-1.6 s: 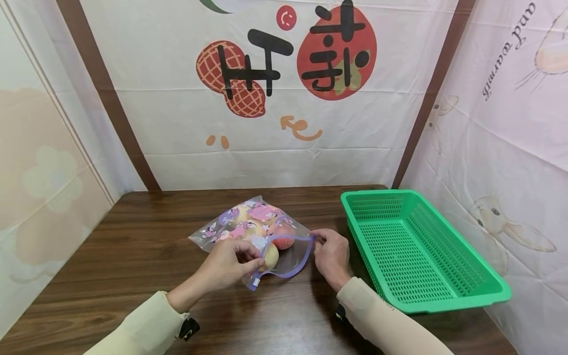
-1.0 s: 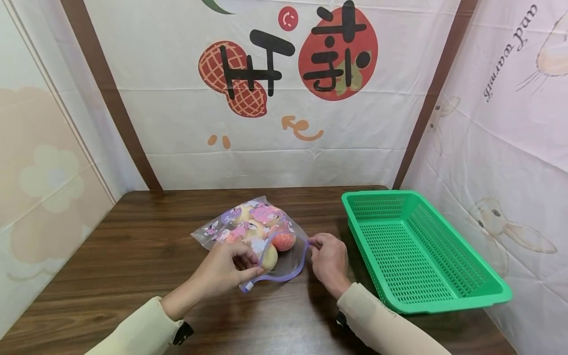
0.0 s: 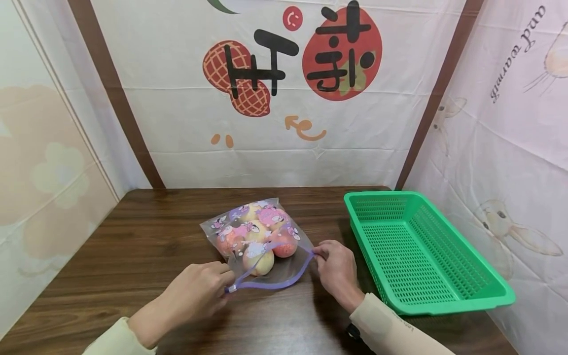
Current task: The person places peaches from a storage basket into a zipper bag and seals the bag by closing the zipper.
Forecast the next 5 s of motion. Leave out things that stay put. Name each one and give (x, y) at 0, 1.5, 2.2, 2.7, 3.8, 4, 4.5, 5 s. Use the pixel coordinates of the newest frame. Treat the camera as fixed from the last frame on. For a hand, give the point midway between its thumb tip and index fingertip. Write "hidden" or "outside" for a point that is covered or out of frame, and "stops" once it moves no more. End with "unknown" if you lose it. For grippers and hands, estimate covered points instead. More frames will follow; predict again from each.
left hand: (216, 290) (187, 291) stops
right hand: (302, 253) (308, 280) (305, 287) (282, 285) (229, 285) (222, 285) (211, 284) (206, 283)

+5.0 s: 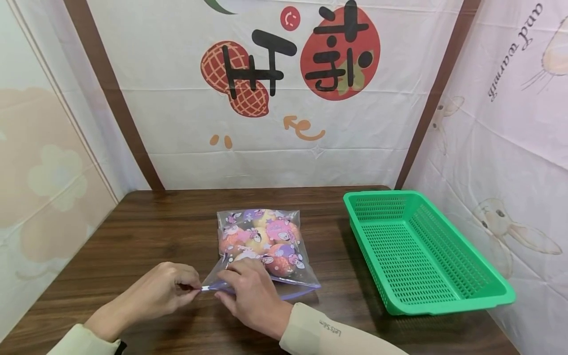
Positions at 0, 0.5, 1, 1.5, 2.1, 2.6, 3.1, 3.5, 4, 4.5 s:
right hand: (205, 285) (199, 287) (197, 288) (195, 288) (198, 288) (202, 290) (217, 289) (226, 290) (237, 291) (248, 291)

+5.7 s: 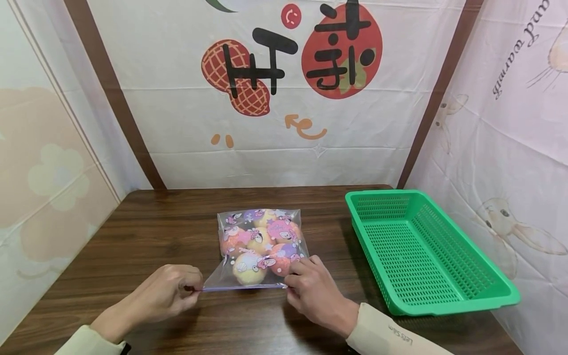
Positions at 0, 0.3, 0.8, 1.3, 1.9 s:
right hand: (277, 287) (284, 286) (293, 284) (303, 283) (307, 287)

